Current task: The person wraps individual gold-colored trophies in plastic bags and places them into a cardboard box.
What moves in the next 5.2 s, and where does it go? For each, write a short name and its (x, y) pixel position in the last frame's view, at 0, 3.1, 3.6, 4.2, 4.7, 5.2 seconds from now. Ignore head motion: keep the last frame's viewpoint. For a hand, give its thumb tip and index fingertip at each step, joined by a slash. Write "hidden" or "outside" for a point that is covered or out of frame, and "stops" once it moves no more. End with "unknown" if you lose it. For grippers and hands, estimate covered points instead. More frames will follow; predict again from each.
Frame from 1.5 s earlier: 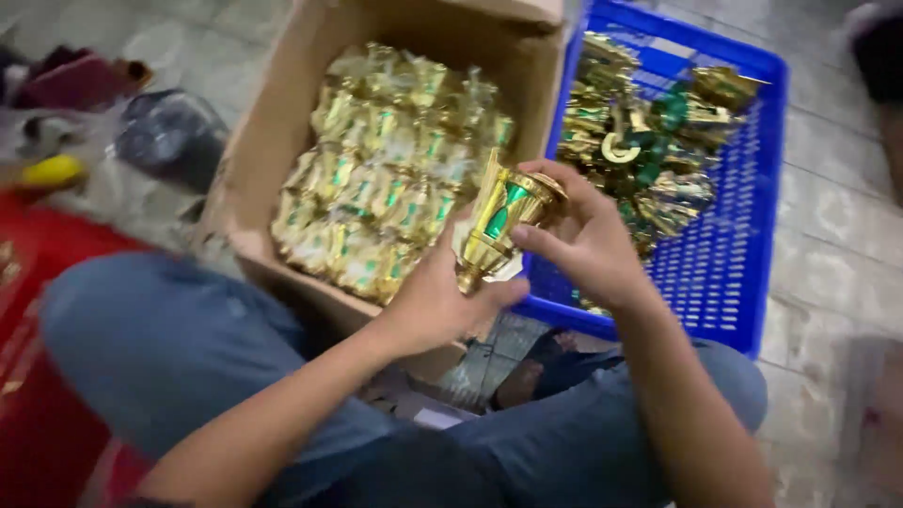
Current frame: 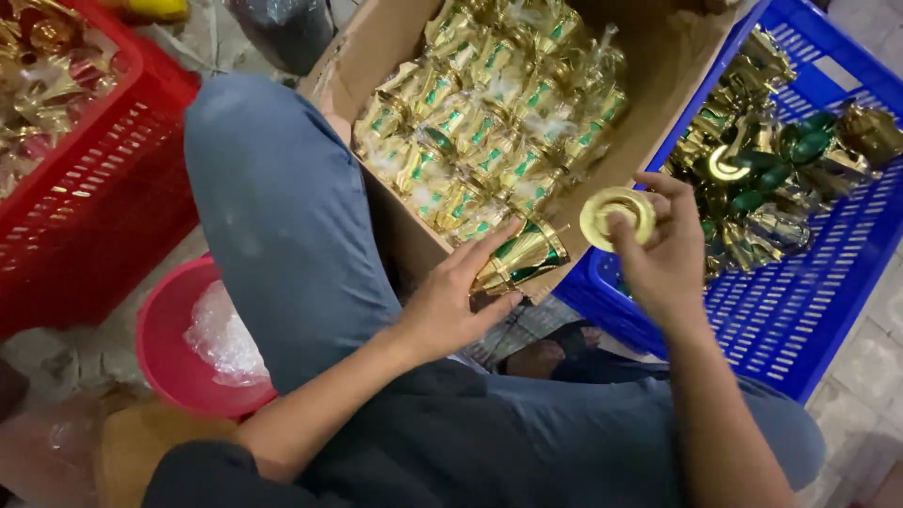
gold trophy cup with green emblem: (519, 258) hidden hidden (641, 252) (664, 208) (619, 213)
round gold trophy lid: (617, 219) hidden hidden (635, 196) (654, 161) (606, 173)
clear plastic bag: hidden (246, 327) (187, 352) (217, 115) (635, 52) (580, 150)
left hand: (523, 298)/(521, 215) (222, 336)/(199, 339) (144, 356)/(169, 337) (144, 103)/(145, 65) (551, 78)/(652, 2) (566, 147)/(594, 121)

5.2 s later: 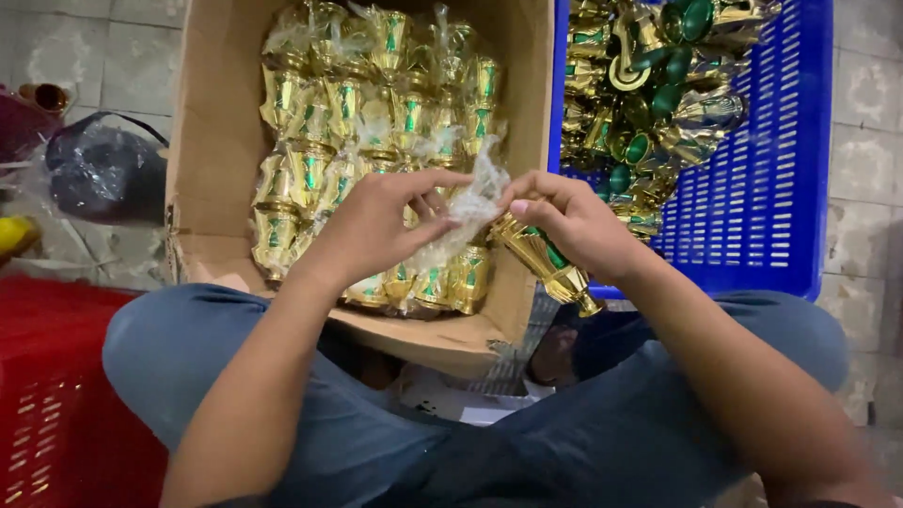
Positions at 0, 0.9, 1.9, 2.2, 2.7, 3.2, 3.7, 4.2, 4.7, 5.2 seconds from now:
gold trophy cup with green emblem: (545, 258) (556, 268) (572, 282) (585, 233) (494, 226) (479, 241) (465, 256) (460, 251) (455, 227) (492, 284)
round gold trophy lid: (509, 224) (535, 239) (542, 253) (574, 184) (496, 203) (472, 226) (451, 246) (443, 235) (421, 202) (467, 254)
clear plastic bag: (473, 205) (483, 238) (455, 190) (445, 185) (460, 215) (538, 204) (513, 240) (488, 226) (498, 173) (530, 256)
left hand: (454, 227)/(466, 183) (455, 214)/(464, 211) (386, 192)/(413, 151) (392, 203)/(411, 147) (466, 240)/(475, 166) (536, 280)/(548, 234) (481, 300)/(478, 210) (480, 271)/(482, 221) (463, 219)/(444, 170) (500, 284)/(496, 272)
right hand: (517, 207)/(496, 202) (509, 251)/(508, 236) (520, 272)/(506, 243) (564, 179)/(547, 168) (491, 237)/(497, 191) (478, 244)/(459, 202) (458, 284)/(463, 226) (511, 258)/(492, 221) (630, 129)/(632, 130) (531, 205)/(535, 207)

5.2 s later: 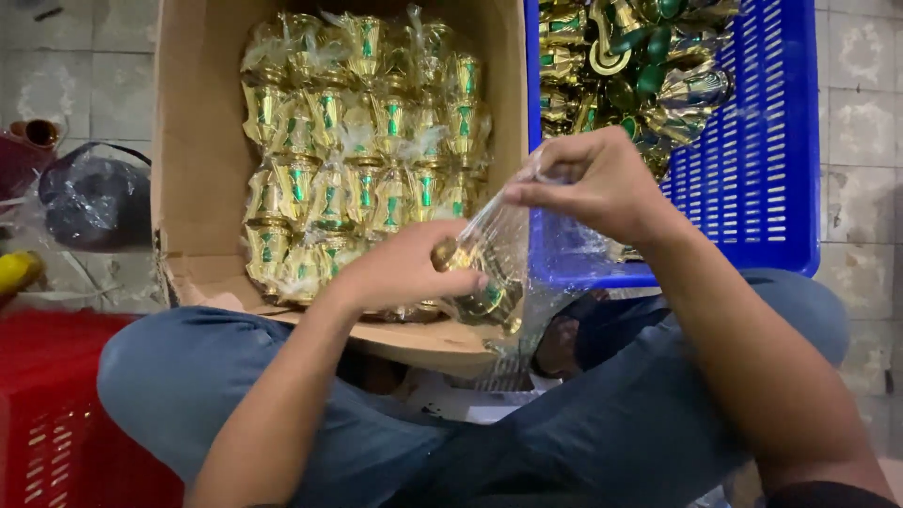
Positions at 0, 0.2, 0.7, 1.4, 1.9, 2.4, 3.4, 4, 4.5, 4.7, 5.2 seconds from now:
gold trophy cup with green emblem: (477, 282) (472, 276) (454, 260) (463, 225) (472, 220) (470, 228) (473, 245) hidden hidden hidden (487, 233)
round gold trophy lid: (450, 254) (445, 235) (420, 229) (416, 217) hidden hidden hidden hidden hidden hidden hidden
clear plastic bag: (515, 251) (524, 236) (489, 202) (491, 174) (472, 166) (469, 214) (467, 223) (488, 200) (468, 194) (470, 209) (484, 227)
left hand: (484, 282)/(482, 269) (480, 261)/(484, 224) (452, 248)/(447, 214) (463, 206)/(458, 171) (375, 140)/(413, 111) (399, 161)/(436, 192) (481, 207)/(450, 219) (496, 221)/(471, 244) (457, 190)/(446, 213) (465, 198)/(453, 208) (478, 199)/(460, 207)
right hand: (509, 200)/(514, 201) (534, 156)/(545, 145) (550, 159)/(541, 119) (518, 155)/(479, 156) (547, 113)/(497, 90) (484, 176)/(501, 177) (480, 221)/(476, 211) (502, 166)/(493, 176) (480, 200)/(464, 191) (485, 200)/(478, 201) (455, 259)/(493, 259)

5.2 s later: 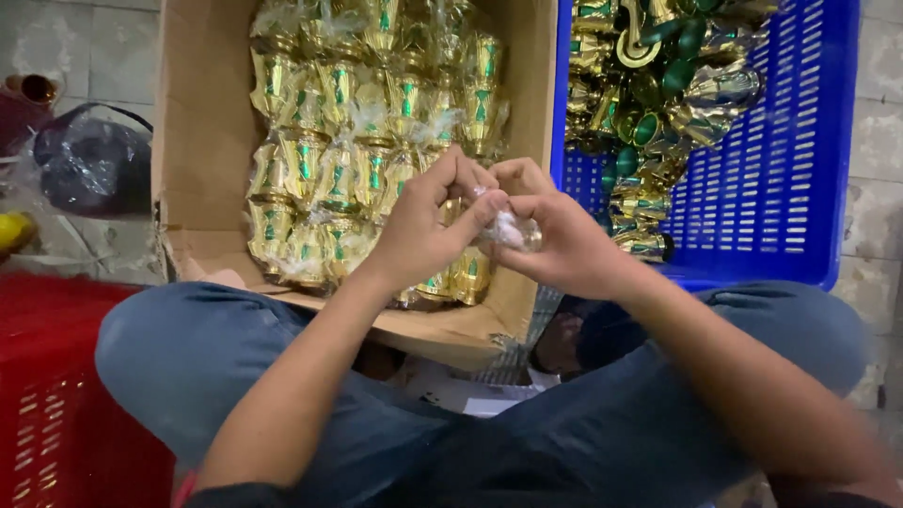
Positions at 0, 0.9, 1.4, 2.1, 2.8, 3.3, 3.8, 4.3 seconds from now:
gold trophy cup with green emblem: (508, 233) (451, 246) (462, 247) (498, 240) (404, 57) (441, 35) (437, 43) (437, 43)
clear plastic bag: (505, 227) (456, 227) (459, 241) (499, 240) (406, 54) (441, 31) (436, 39) (436, 39)
left hand: (499, 196)/(479, 203) (438, 139)/(424, 154) (449, 168)/(443, 190) (513, 254)/(516, 194) (479, 58)/(426, 12) (474, 54)/(476, 4) (512, 70)/outside (342, 92)/(327, 47)
right hand: (470, 257)/(509, 259) (495, 223)/(505, 236) (475, 297)/(479, 215) (511, 233)/(532, 258) (578, 258)/(586, 214) (582, 321)/(585, 256) (575, 325)/(570, 263) (552, 299)/(537, 244)

